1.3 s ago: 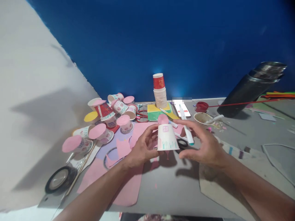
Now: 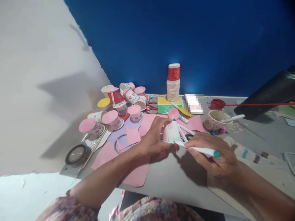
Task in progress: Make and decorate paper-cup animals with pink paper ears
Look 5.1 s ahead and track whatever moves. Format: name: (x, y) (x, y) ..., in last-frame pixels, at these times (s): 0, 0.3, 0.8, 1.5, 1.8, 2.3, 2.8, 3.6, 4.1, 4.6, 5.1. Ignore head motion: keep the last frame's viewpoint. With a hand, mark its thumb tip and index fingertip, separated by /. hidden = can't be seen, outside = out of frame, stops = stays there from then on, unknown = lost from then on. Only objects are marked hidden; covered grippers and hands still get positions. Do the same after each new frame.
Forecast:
white paper cup with green grass drawing: (172, 133) (173, 133) (175, 131) (176, 129) (177, 130) (178, 130) (177, 128) (181, 132) (176, 128) stops
white marker with green end: (199, 149) (201, 148) (207, 143) (212, 143) (215, 141) (218, 141) (222, 135) (197, 125) (221, 138) (208, 147) (212, 147)
left hand: (178, 148)/(173, 123) (177, 147)/(173, 123) (172, 143)/(174, 120) (174, 144)/(173, 121) (174, 144)/(173, 121) (179, 143)/(173, 120) (180, 142)/(171, 118) (180, 152)/(178, 118) (176, 141)/(175, 117) (173, 143)/(175, 119) (175, 143)/(174, 120)
right hand: (192, 148)/(186, 149) (195, 145)/(190, 147) (199, 142)/(195, 144) (204, 142)/(198, 144) (209, 141)/(204, 143) (212, 140)/(206, 142) (214, 134)/(208, 136) (186, 144)/(187, 120) (218, 148)/(200, 134) (200, 145)/(197, 147) (203, 143)/(201, 149)

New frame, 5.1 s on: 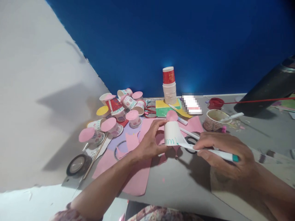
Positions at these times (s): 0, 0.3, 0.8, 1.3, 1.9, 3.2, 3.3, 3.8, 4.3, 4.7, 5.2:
white paper cup with green grass drawing: (173, 134) (174, 134) (174, 133) (174, 132) (174, 131) (174, 132) (174, 132) (175, 135) (174, 137) (174, 138) (173, 141)
white marker with green end: (209, 152) (214, 150) (219, 148) (224, 145) (228, 140) (238, 140) (235, 140) (228, 136) (210, 147) (210, 149) (204, 152)
left hand: (174, 148)/(171, 124) (174, 147)/(170, 124) (174, 148)/(170, 123) (176, 148)/(169, 122) (175, 147)/(167, 121) (177, 150)/(169, 121) (177, 149)/(169, 121) (177, 149)/(171, 123) (175, 153)/(172, 127) (176, 154)/(173, 128) (176, 157)/(174, 129)
right hand: (199, 148)/(197, 154) (204, 146)/(200, 153) (209, 144)/(206, 153) (212, 139)/(210, 149) (214, 135)/(214, 148) (218, 134)/(219, 149) (215, 135)/(218, 149) (209, 134)/(210, 138) (199, 143)/(199, 149) (199, 145)/(200, 151) (195, 149)/(195, 155)

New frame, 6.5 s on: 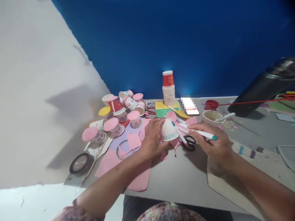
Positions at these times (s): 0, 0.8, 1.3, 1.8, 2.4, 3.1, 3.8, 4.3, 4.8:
white paper cup with green grass drawing: (169, 131) (160, 121) (173, 130) (177, 131) (165, 122) (163, 121) (165, 121) (160, 123) (155, 120)
white marker with green end: (198, 132) (177, 151) stops
left hand: (168, 140)/(166, 122) (157, 132)/(161, 118) (176, 146)/(176, 123) (176, 148)/(173, 119) (167, 131)/(158, 116) (165, 125)/(154, 115) (166, 129)/(157, 115) (159, 128)/(160, 118) (154, 125)/(156, 115)
right hand: (191, 132)/(187, 130) (178, 146)/(171, 139) (174, 149)/(176, 121) (184, 138)/(179, 119) (192, 125)/(188, 119) (206, 115)/(203, 119) (239, 101)/(239, 102) (240, 101)/(238, 104) (197, 124)/(196, 129)

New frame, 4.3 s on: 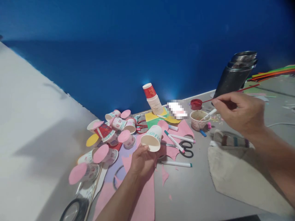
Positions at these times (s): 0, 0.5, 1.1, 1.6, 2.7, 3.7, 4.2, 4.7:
white paper cup with green grass drawing: (152, 139) (147, 137) (151, 138) (152, 139) (153, 140) (156, 140) (155, 140) (159, 138)
long red paintbrush: (229, 95) (229, 95) (228, 94) (219, 83) hidden (235, 81) stops
left hand: (151, 146)/(151, 133) (146, 143)/(147, 131) (149, 142)/(150, 132) (150, 142)/(152, 131) (150, 142)/(150, 130) (154, 144)/(150, 132) (154, 145)/(149, 134) (160, 150)/(151, 131)
right hand: (216, 100)/(215, 103) (187, 131)/(188, 136) (221, 92)/(232, 102) (206, 90)/(209, 86) unknown

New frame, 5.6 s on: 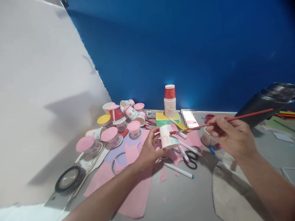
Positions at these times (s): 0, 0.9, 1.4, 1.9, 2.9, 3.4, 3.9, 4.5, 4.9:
long red paintbrush: (222, 121) (224, 122) (228, 121) (227, 121) (229, 120) (229, 121) (230, 121) (234, 120) (234, 120)

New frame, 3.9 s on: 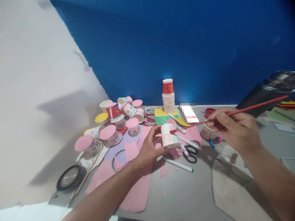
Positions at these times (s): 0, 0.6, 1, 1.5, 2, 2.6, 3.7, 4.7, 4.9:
long red paintbrush: (230, 114) (234, 113) (234, 113) (232, 114) (233, 113) (231, 121) hidden (214, 128) (216, 126)
right hand: (216, 113)/(211, 119) (221, 113)/(215, 118) (222, 113)/(216, 117) (220, 113)/(215, 118) (221, 113)/(215, 118) (204, 121)/(199, 117) unknown

